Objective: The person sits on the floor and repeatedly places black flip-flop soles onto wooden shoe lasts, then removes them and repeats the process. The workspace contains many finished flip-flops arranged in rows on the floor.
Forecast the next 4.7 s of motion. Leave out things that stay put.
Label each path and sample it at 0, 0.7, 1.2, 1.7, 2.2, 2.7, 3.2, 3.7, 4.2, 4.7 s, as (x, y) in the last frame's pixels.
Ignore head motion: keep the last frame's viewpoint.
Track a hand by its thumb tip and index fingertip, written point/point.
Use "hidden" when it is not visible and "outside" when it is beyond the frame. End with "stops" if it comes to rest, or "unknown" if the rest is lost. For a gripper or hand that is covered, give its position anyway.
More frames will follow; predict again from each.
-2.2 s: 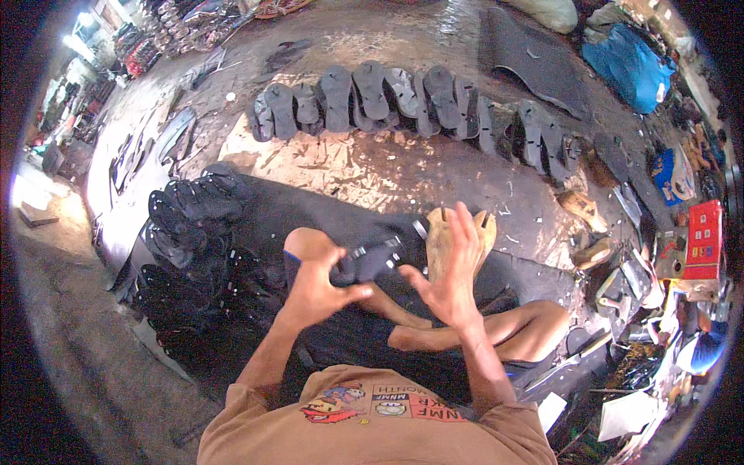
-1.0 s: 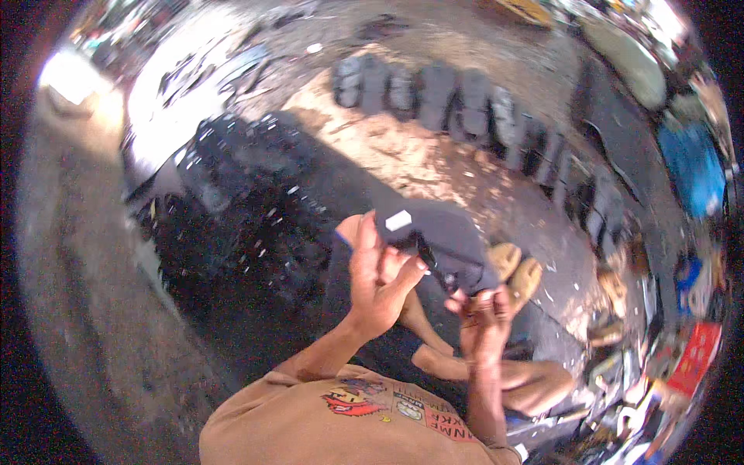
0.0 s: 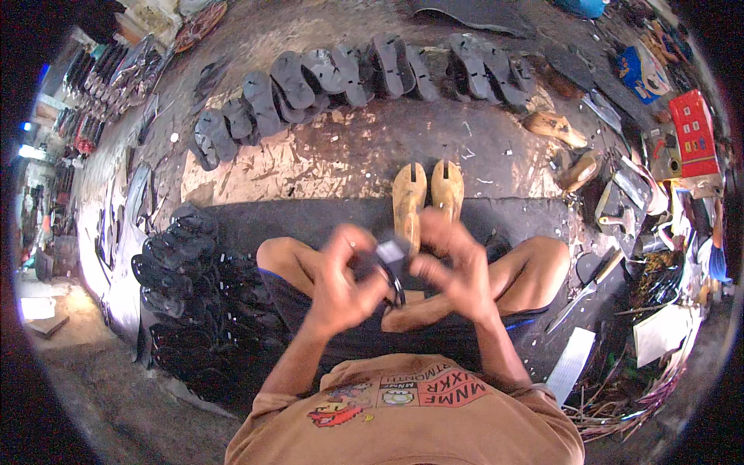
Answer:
black flip-flop: (385, 265) (303, 218) (333, 241) (371, 281) (362, 235) (366, 260) (363, 229) (383, 245) (230, 318) (234, 297)
black flip-flop: hidden hidden hidden hidden hidden hidden hidden hidden (462, 78) (435, 79)
wooden shoe last with white dot: (446, 194) (392, 273) (364, 252) (352, 300) (372, 249) (398, 262) (382, 233) (422, 217) (447, 207) (447, 207)
left hand: (370, 271)/(372, 245) (284, 202)/(259, 177) (312, 245)/(348, 223) (313, 287)/(350, 272) (370, 254)/(358, 228) (388, 304)/(402, 293) (350, 244)/(391, 230) (358, 265)/(409, 273) (260, 328)/(247, 327) (266, 332)/(240, 326)
right hand: (416, 266)/(423, 233) (425, 300)/(425, 272) (380, 309)/(389, 269) (399, 299)/(398, 323) (405, 293)/(413, 258) (414, 361)/(430, 258) (383, 313)/(429, 234) (414, 229)/(423, 168) (489, 99)/(499, 75) (497, 120)/(491, 116)

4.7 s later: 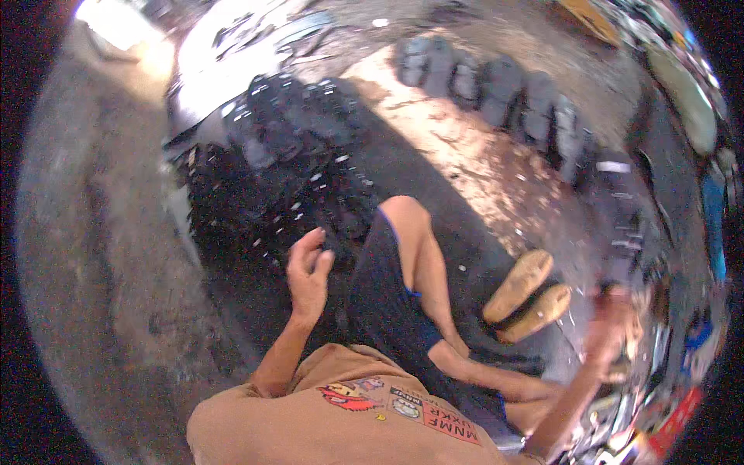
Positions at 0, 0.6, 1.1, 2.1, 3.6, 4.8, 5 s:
black flip-flop: (620, 223) (519, 359) (504, 354) (490, 290) (517, 331) (496, 293) (495, 294)
wooden shoe last: (517, 286) (517, 286) (517, 286) (483, 296) (513, 347) (532, 291) (532, 291)
left hand: (326, 262)/(307, 233) (506, 362)/(528, 361) (486, 341)/(518, 341) (501, 228)/(520, 214) (491, 340)/(478, 334) (465, 316)/(472, 271) (458, 304)/(463, 283)
right hand: (623, 295)/(619, 286) (510, 363)/(542, 349) (489, 355)/(515, 333) (469, 357)/(508, 329) (457, 388)/(480, 352) (510, 307)/(565, 283) (516, 308)/(531, 267)

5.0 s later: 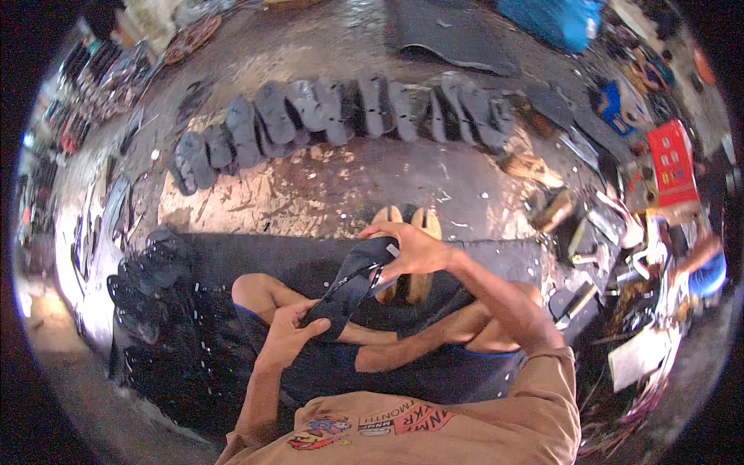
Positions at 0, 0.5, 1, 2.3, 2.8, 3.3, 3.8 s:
black flip-flop: (352, 285) (197, 333) hidden hidden hidden hidden hidden
black flip-flop: hidden (496, 119) (382, 224) (331, 277) (301, 259) (328, 287) (346, 320)
wooden shoe last with white dot: (424, 250) (424, 250) (424, 250) (422, 248) (356, 323) (353, 305) (332, 348)
left hand: (330, 318)/(325, 299) (220, 349)/(216, 347) (293, 305)/(262, 274) (295, 225)/(314, 202) (283, 236)/(268, 203) (302, 241)/(308, 214) (293, 331)/(327, 316)
right hand: (377, 279)/(365, 237) (502, 132)/(508, 122) (476, 261)/(480, 249) (415, 272)/(437, 246) (392, 353)/(403, 316) (376, 342)/(389, 308) (375, 340)/(359, 335)

